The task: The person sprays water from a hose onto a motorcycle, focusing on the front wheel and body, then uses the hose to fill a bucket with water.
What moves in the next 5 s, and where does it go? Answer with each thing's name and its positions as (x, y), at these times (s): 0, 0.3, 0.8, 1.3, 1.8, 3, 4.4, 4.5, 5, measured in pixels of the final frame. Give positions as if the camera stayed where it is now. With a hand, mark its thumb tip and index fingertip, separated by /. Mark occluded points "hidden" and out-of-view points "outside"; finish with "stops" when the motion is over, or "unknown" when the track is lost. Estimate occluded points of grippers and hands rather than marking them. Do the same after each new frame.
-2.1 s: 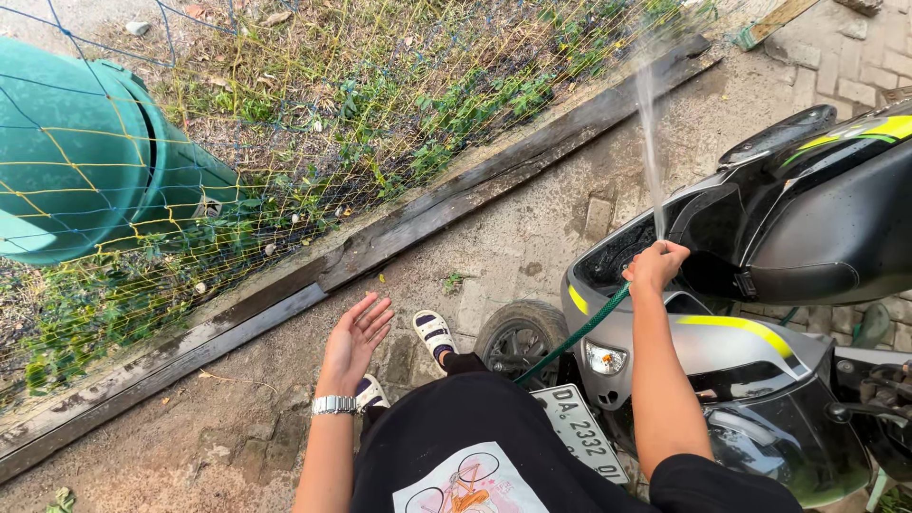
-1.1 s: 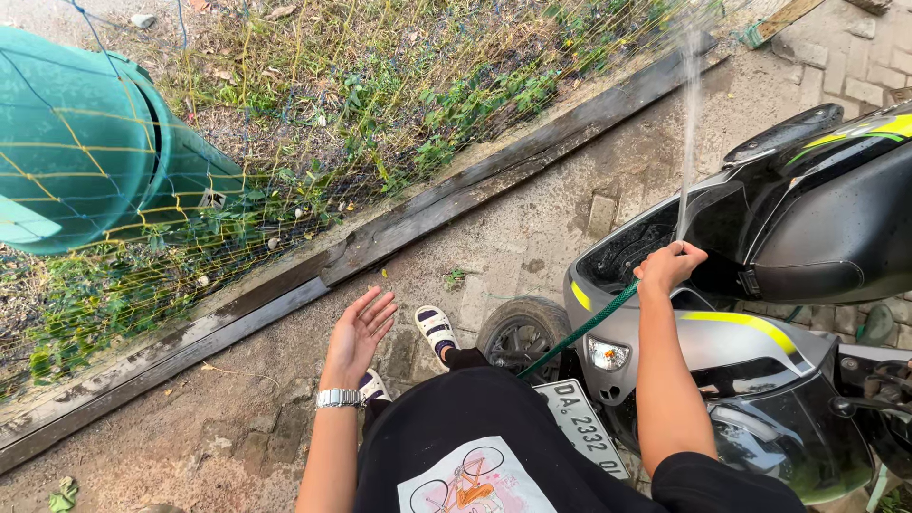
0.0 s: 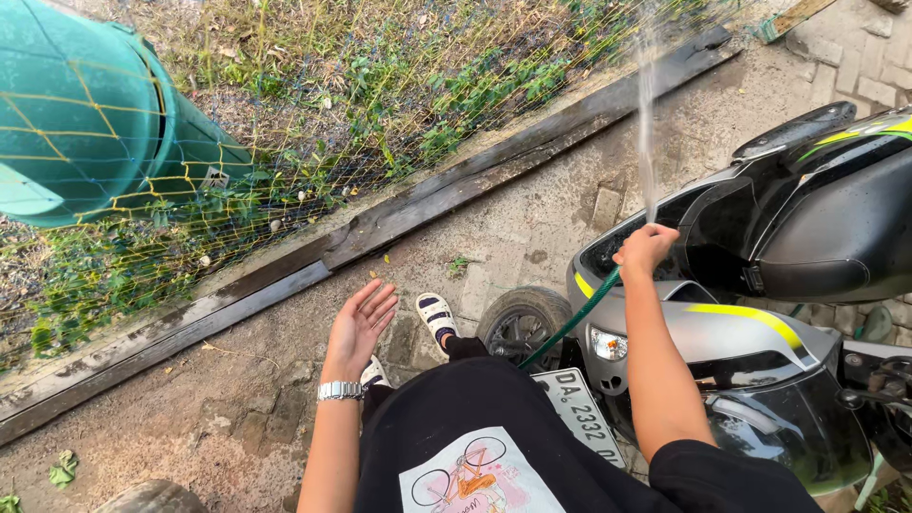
green garden hose: (574, 319) (563, 321) (541, 321) (511, 327) (466, 348) (324, 427) (280, 456) stops
left hand: (357, 293)/(379, 281) (346, 306)/(368, 291) (323, 334)/(345, 316) (298, 367)/(319, 346) (263, 417)/(284, 392) outside outside stops
right hand: (647, 229)/(652, 227) (613, 231)/(615, 231) (558, 234)/(560, 231) (503, 247)/(506, 243) (426, 269)/(430, 267) (223, 383)/(231, 373) (174, 429)/(183, 416) (176, 430)/(185, 417) (171, 436)/(181, 424)

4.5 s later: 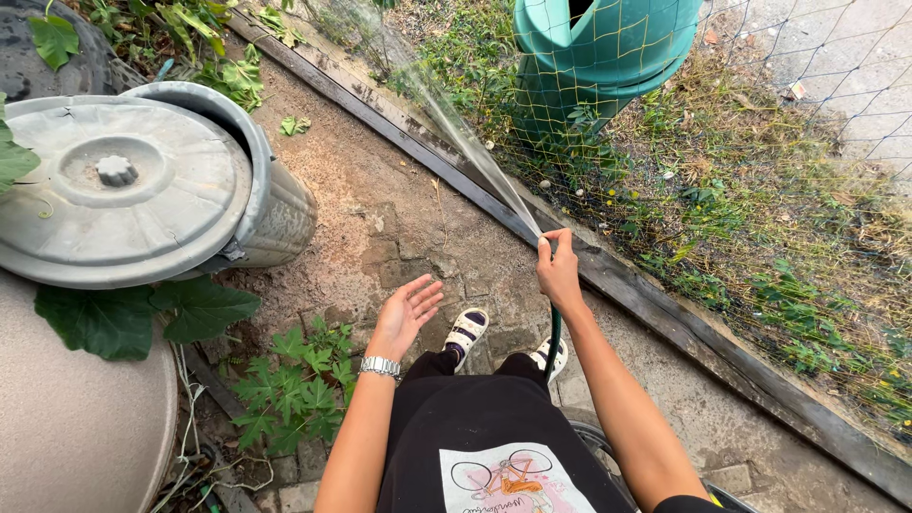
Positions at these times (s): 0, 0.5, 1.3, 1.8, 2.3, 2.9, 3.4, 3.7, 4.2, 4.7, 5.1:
green garden hose: (556, 331) (554, 331) (553, 331) (558, 332) (562, 336) (569, 341) (572, 344) (576, 349) (582, 368) (586, 385) (600, 405)
left hand: (409, 282)/(429, 276) (409, 283)/(429, 276) (410, 280)/(431, 274) (410, 279)/(432, 273) (415, 277)/(436, 271) (419, 277)/(440, 272) (418, 277)/(439, 273) (420, 278)/(442, 273) (432, 277)/(452, 274) (446, 278)/(464, 277) (474, 274)/(491, 277)
right hand: (542, 239)/(547, 239) (539, 239)/(544, 240) (539, 239)/(543, 240) (544, 239)/(550, 240) (554, 244)/(560, 245) (575, 253)/(580, 256) (574, 257)/(580, 260) (588, 267)/(594, 272) (600, 287)/(605, 292) (605, 301)/(613, 305) (635, 330)/(638, 335)

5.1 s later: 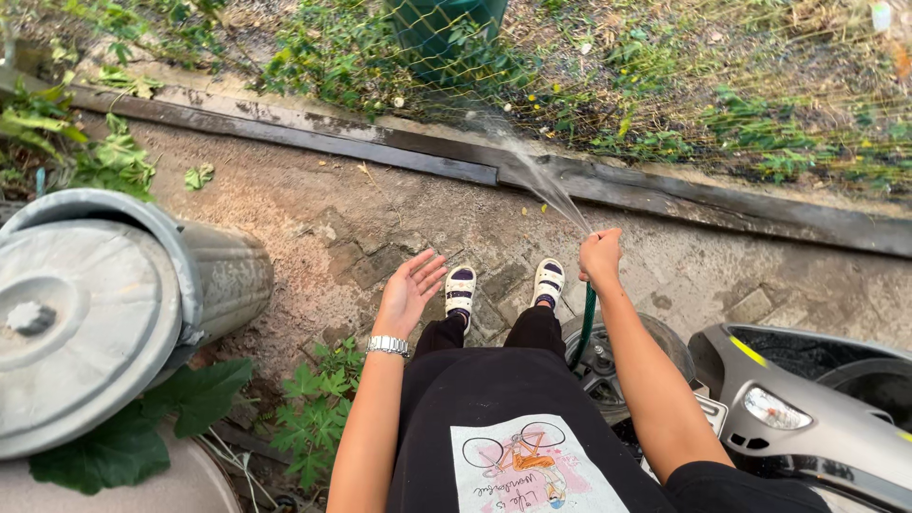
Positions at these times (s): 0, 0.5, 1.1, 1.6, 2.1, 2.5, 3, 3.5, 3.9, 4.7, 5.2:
green garden hose: (589, 319) (597, 329) (654, 353) (716, 358) (762, 363) (773, 363) (761, 370) (776, 370) (790, 371) (808, 324) (704, 262)
left hand: (411, 258)/(432, 251) (436, 251)/(454, 246) (503, 233)/(523, 232) (578, 204)/(597, 208) (655, 189)/(668, 194) (661, 186)/(673, 192) (672, 185)/(683, 193) (674, 190)/(684, 196) (681, 189)/(692, 197) (660, 182)/(672, 187) (535, 190)/(551, 186)
right hand: (593, 234)/(598, 237) (606, 246)/(613, 245) (725, 296)/(728, 297) (821, 323)/(822, 324) (909, 348)/(911, 350) (902, 334)/(904, 338) (861, 331)/(859, 336) outside outside (909, 260)/(886, 258) (738, 160)/(722, 193)

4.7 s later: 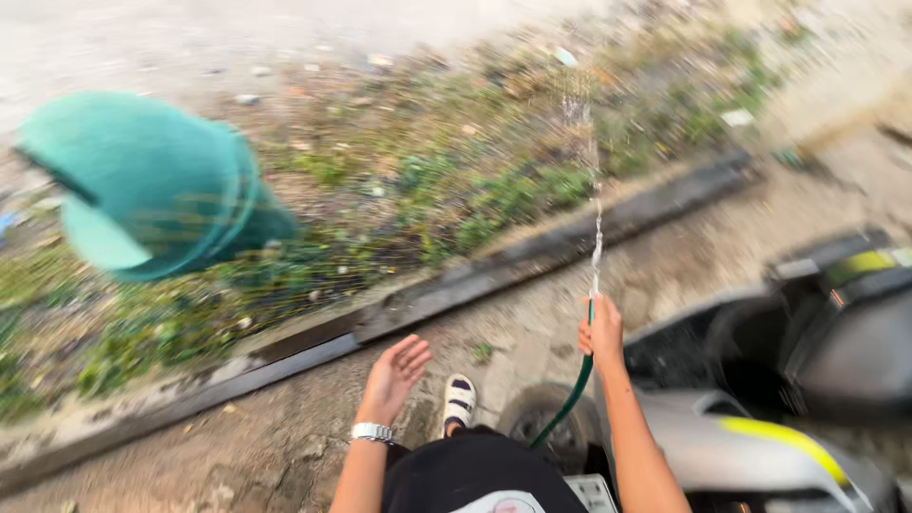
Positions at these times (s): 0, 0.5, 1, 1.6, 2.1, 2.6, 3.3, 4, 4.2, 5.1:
green garden hose: (576, 392) (449, 406) (327, 497) outside outside outside outside outside outside outside
left hand: (394, 346)/(413, 337) (286, 426)/(307, 405) outside outside/(238, 496) outside outside outside outside outside outside
right hand: (602, 297)/(591, 302) (419, 310)/(425, 341) (273, 418)/(286, 447) (277, 449)/(283, 475) outside outside outside outside outside outside

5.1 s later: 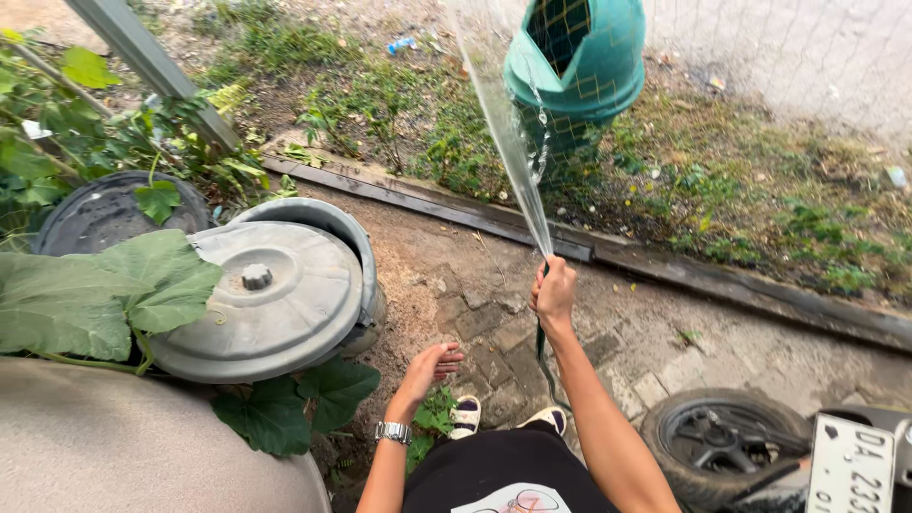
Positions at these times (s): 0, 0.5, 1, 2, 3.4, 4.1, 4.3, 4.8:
green garden hose: (542, 356) (543, 362) (560, 358) (566, 381) (654, 391) (682, 423) (679, 425) (690, 387)
left hand: (440, 344)/(457, 345) (442, 343)/(459, 344) (447, 341)/(464, 343) (461, 340)/(477, 343) (542, 318)/(553, 326) (614, 312)/(624, 322) (620, 312)/(629, 322) (639, 271)/(646, 285)
right hand: (557, 255)/(545, 280) (579, 253)/(563, 275) (625, 259)/(608, 276) (626, 296)/(609, 312) (755, 333)/(733, 344) (764, 358)/(743, 375) (766, 371)/(749, 382) (788, 344)/(768, 356)

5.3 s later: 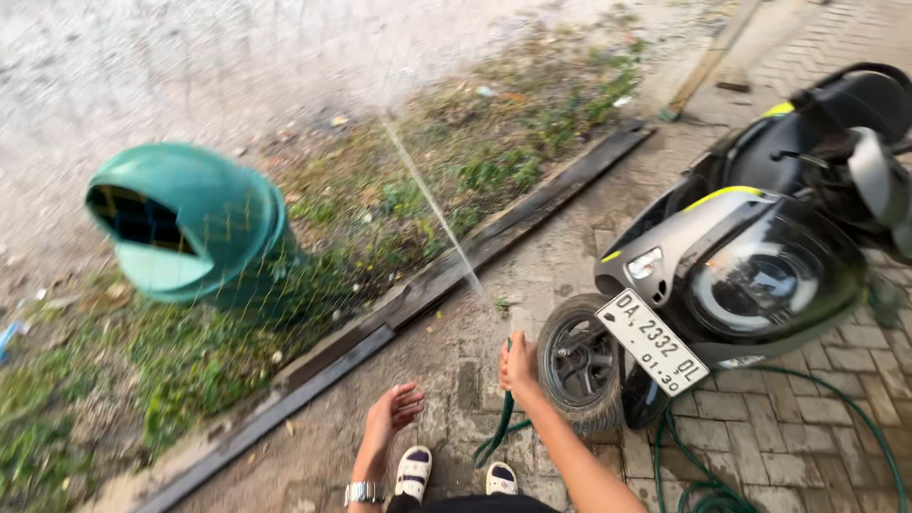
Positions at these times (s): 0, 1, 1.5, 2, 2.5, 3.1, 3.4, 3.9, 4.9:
green garden hose: (500, 429) (513, 400) (513, 408) (520, 446) (529, 448) (521, 416) (531, 407) (544, 382) (546, 379)
left hand: (393, 388)/(415, 385) (392, 365)/(413, 367) (386, 371)/(409, 372) (390, 374)/(412, 374) (394, 374)/(415, 375) (396, 374)/(417, 374) (397, 373)/(419, 375) (404, 365)/(426, 368) (400, 363)/(422, 366)
right hand: (520, 332)/(516, 358) (588, 322)/(572, 336) (563, 315)/(554, 332) (545, 338)/(539, 360) (551, 346)/(545, 368) (600, 346)/(588, 358) (623, 337)/(610, 346) (646, 305)/(631, 317) (623, 292)/(612, 307)

